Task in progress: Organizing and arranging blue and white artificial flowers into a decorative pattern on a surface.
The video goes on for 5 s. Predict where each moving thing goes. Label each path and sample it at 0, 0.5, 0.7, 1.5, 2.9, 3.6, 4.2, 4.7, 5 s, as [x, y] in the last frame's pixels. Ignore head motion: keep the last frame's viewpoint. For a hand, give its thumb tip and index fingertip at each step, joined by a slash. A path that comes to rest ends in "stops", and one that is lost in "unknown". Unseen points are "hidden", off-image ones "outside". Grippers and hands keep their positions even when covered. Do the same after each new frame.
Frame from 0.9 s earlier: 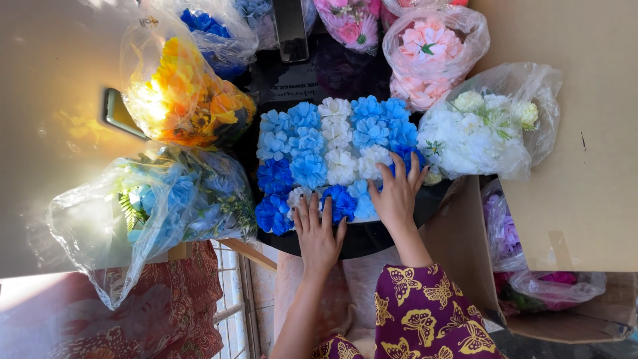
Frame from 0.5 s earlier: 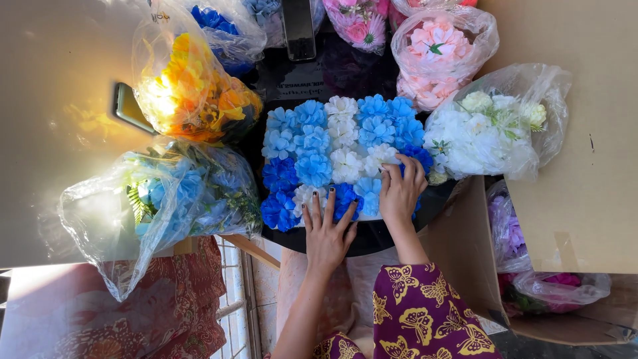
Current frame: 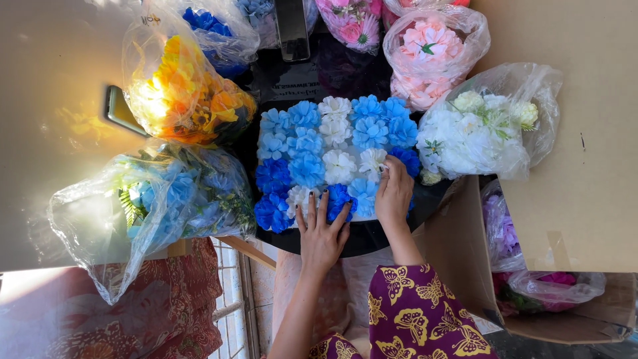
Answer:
white artificial flower: [373, 164] [380, 195] [374, 197] [377, 201] [378, 204] [364, 204] [370, 204] stops
light blue artificial flower: [363, 196] [363, 196] [363, 196] [363, 196] [368, 159] [373, 163] stops
left hand: [347, 219]/[350, 202] [344, 216]/[331, 197] [336, 178]/[327, 161] [345, 163]/[340, 148] [365, 172]/[372, 170] [359, 210]/[355, 201] [358, 196]/[359, 199] [358, 215]/[366, 212] [345, 220]/[354, 215]
right hand: [387, 167]/[383, 163] [387, 209]/[385, 201] [382, 209]/[380, 202] [386, 217]/[383, 207] [394, 210]/[390, 211] [372, 225]/[380, 212] [399, 202]/[400, 193] [398, 200]/[396, 194] [381, 202]/[384, 202]

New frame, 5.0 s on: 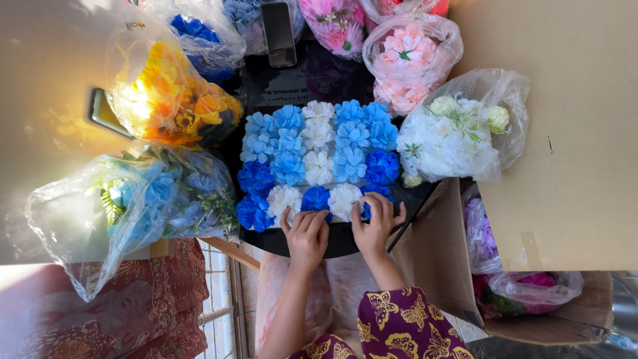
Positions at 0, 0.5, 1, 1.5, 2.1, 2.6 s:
right hand: [357, 200]/[359, 200] [308, 189]/[312, 170] [333, 174]/[334, 176] [327, 156]/[332, 153] [329, 153]/[323, 136] [321, 215]/[318, 190]

